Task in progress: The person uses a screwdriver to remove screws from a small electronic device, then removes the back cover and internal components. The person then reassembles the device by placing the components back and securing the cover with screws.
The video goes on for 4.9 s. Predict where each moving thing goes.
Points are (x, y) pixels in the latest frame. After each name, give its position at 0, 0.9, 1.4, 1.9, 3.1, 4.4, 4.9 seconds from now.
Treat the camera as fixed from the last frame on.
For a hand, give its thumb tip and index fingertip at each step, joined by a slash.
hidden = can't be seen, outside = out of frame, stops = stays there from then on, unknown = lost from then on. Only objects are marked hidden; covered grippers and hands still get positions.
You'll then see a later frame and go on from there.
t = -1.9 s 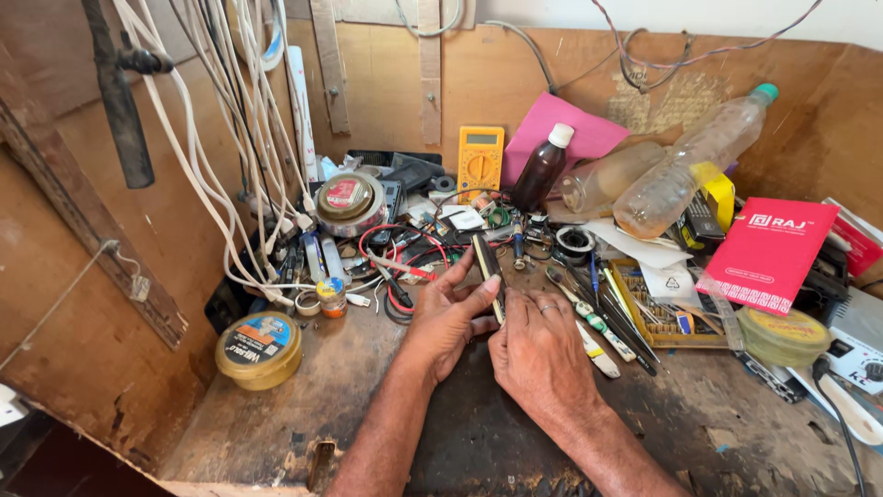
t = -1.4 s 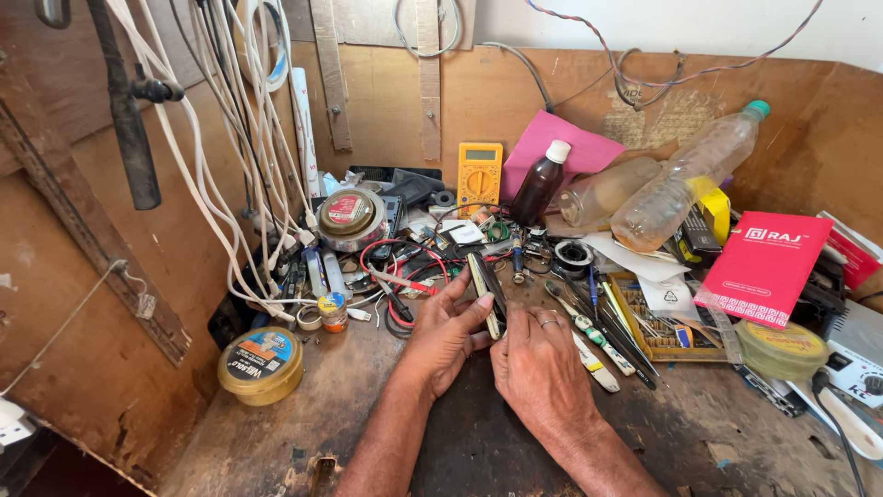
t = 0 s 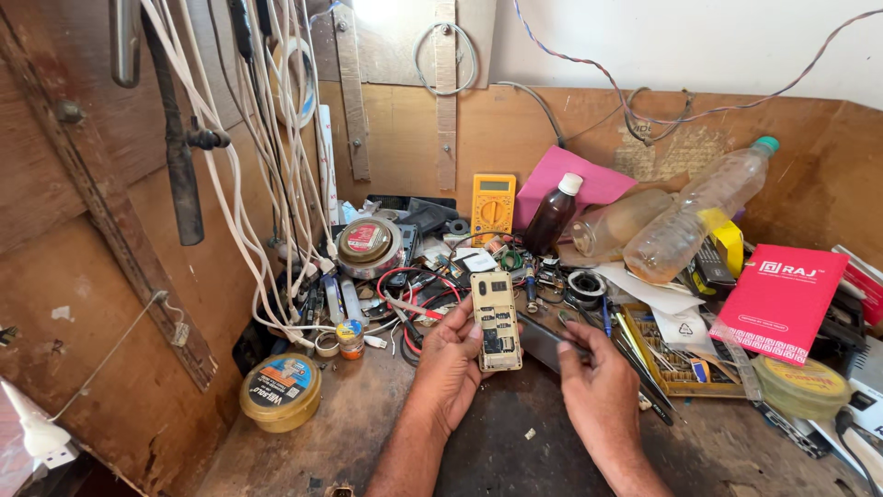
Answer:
beige phone body: (495, 322) (497, 326) (503, 331) (498, 329) (491, 346) (496, 358) (493, 360)
white and green toothbrush: (612, 388) (612, 388) (612, 388) (612, 388) (607, 349) (615, 370) (615, 370)
left hand: (482, 324)/(488, 292) (485, 322)/(493, 302) (493, 331)/(499, 302) (488, 327)/(490, 298) (498, 374)/(477, 318) stops
right hand: (563, 344)/(571, 325) (544, 358)/(560, 330) (542, 363)/(556, 340) (542, 362)/(555, 340) (590, 347)/(595, 329) (595, 326)/(623, 332) (633, 317)/(641, 326)

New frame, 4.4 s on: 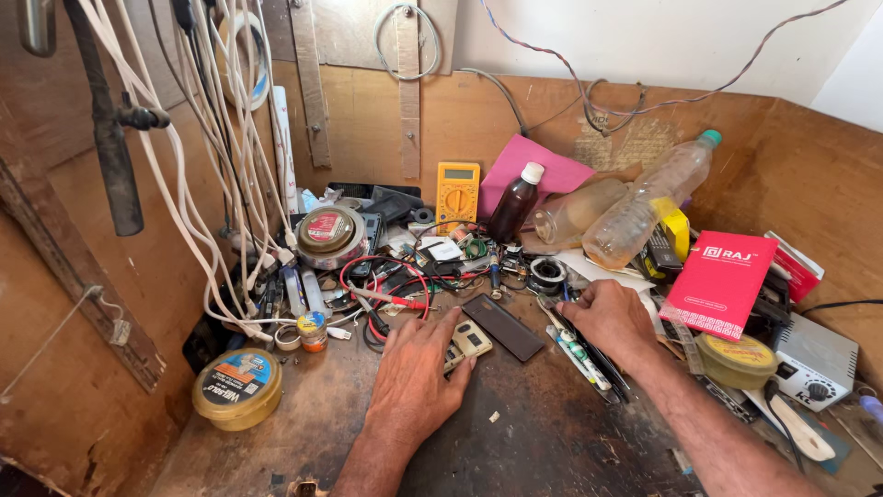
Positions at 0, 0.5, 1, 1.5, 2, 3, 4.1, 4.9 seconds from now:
blue screwdriver: (566, 294) (579, 295) (517, 341) (524, 336) (553, 308) (507, 271) (479, 276) (490, 281)
left hand: (471, 363)/(452, 306) (469, 364)/(448, 303) (469, 361)/(445, 302) (467, 361)/(444, 297) (479, 338)/(475, 316) (469, 321)/(477, 319) (469, 322)/(476, 328) (481, 343)/(461, 332)
right hand: (558, 311)/(584, 315) (593, 302)/(601, 310) (546, 337)/(548, 337) (537, 354)/(546, 352) (544, 308)/(545, 298) (491, 275)/(531, 235) (473, 276)/(496, 226) (476, 293)/(503, 251)

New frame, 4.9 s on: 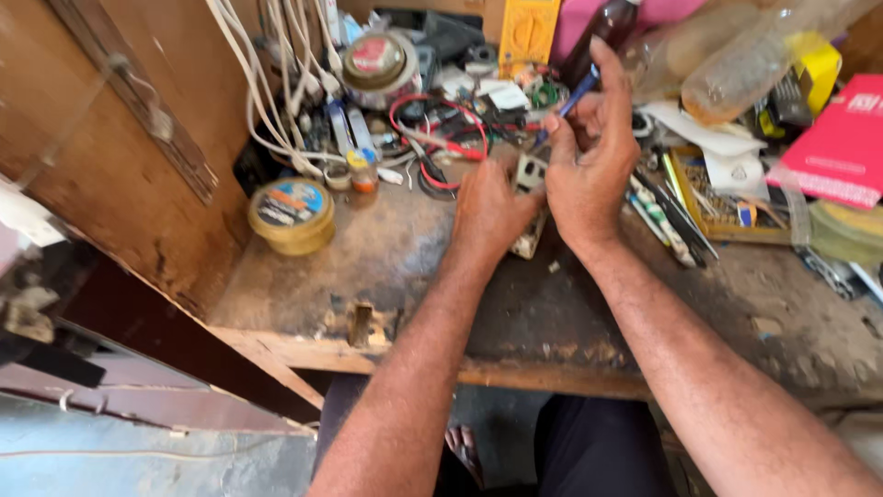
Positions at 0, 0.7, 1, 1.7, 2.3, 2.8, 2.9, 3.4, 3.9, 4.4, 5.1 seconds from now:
beige phone body: (528, 204) (532, 195) (525, 196) (516, 199) (512, 202) (512, 206) (512, 205) (512, 209) (517, 204) (526, 198) (514, 181)
blue screwdriver: (570, 105) (577, 92) (573, 94) (617, 95) (600, 103) (582, 105) (583, 107) (582, 110) (583, 106) (581, 108) (602, 133)
left hand: (545, 186)/(522, 175) (551, 176)/(523, 153) (542, 177)/(521, 150) (529, 165)/(522, 136) (527, 167)/(522, 140) (526, 171)/(521, 146) (526, 171)/(519, 145) (526, 174)/(517, 151) (528, 172)/(517, 149) (536, 163)/(520, 140) (503, 153)/(474, 140)
right hand: (551, 118)/(600, 52) (548, 110)/(602, 42) (532, 125)/(600, 48) (594, 111)/(672, 39) (582, 116)/(646, 46) (555, 129)/(603, 58) (558, 128)/(608, 51) (563, 124)/(604, 51) (578, 115)/(608, 53) (577, 120)/(590, 74) (603, 126)/(623, 85)

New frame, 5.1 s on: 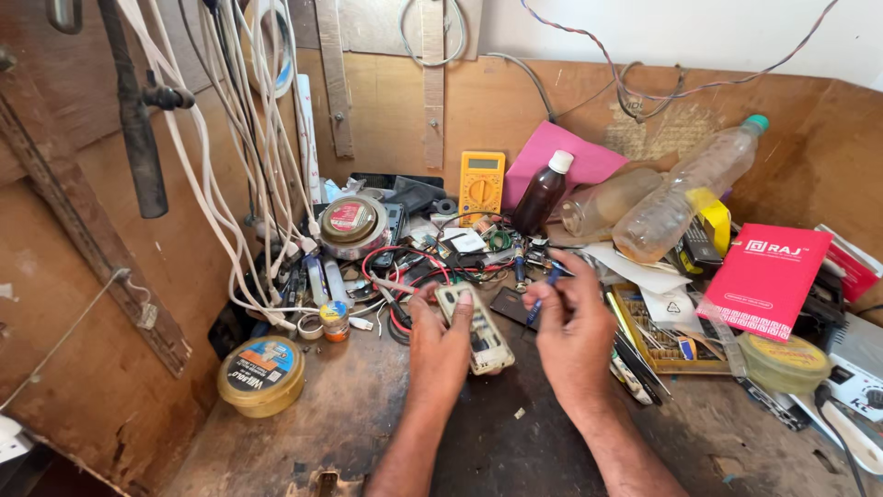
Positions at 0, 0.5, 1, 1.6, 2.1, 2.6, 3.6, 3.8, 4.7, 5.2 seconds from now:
beige phone body: (476, 329) (474, 323) (474, 326) (475, 327) (474, 328) (472, 325) (483, 312) stops
blue screwdriver: (544, 293) (544, 282) (515, 282) (518, 286) (520, 276) (540, 281) (528, 280) (518, 280) (498, 280) (497, 287)
left hand: (463, 305)/(437, 292) (479, 329)/(473, 294) (480, 332)/(468, 297) (479, 331)/(468, 302) (479, 331)/(468, 298) (476, 328)/(467, 300) (490, 330)/(487, 298) (492, 332)/(490, 297) (491, 333)/(490, 306) (491, 333)/(493, 307)
right hand: (544, 286)/(554, 254) (535, 288)/(575, 242) (497, 301)/(524, 254) (521, 287)/(533, 246) (503, 291)/(525, 246) (533, 281)/(558, 237) (517, 282)/(559, 236) (505, 288)/(541, 239) (482, 298)/(504, 246) (483, 295)/(492, 257)

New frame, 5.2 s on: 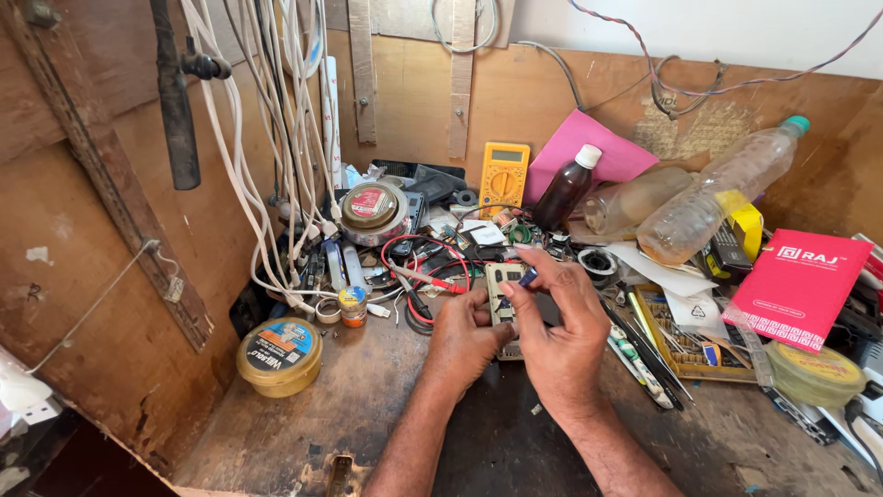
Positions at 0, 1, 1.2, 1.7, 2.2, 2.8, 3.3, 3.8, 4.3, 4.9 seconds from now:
beige phone body: (502, 311) (487, 294) (477, 293) (472, 292) (472, 295) (473, 296) (474, 297) (475, 297) (474, 295) (489, 285)
blue screwdriver: (526, 280) (582, 284) (572, 283) (567, 281) (542, 285) (550, 290) (551, 284) (553, 287) (560, 280) (550, 287)
left hand: (514, 327)/(516, 301) (498, 306)/(486, 283) (499, 311)/(480, 281) (495, 312)/(482, 284) (495, 315)/(481, 285) (495, 315)/(477, 284) (496, 316)/(478, 286) (497, 314)/(477, 287) (499, 313)/(479, 287) (501, 299)/(497, 280)
right hand: (510, 288)/(523, 249) (586, 275)/(604, 241) (560, 292)/(586, 246) (557, 284)/(599, 238) (525, 297)/(555, 250) (548, 288)/(559, 246) (546, 287)/(567, 245) (547, 284)/(569, 240) (548, 290)/(590, 237) (538, 293)/(574, 245)

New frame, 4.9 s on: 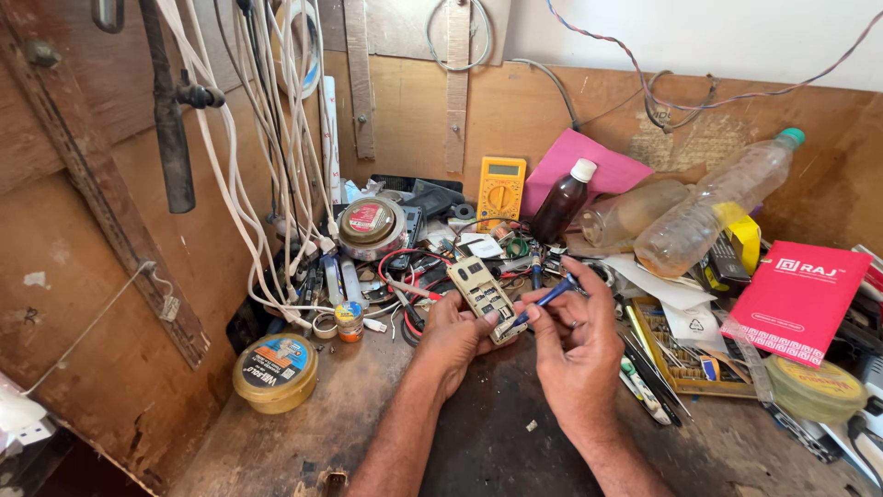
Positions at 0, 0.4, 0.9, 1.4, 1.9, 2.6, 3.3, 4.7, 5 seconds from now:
blue screwdriver: (544, 301) (531, 304) (520, 309) (521, 309) (522, 306) (525, 306) (550, 303) (525, 310) (514, 309)
right hand: (532, 308)/(566, 260) (519, 313)/(546, 265) (508, 318)/(525, 269) (520, 310)/(531, 266) (509, 317)/(524, 275) (521, 311)/(533, 263) (544, 300)/(570, 259) (520, 310)/(533, 265) (508, 318)/(527, 263)

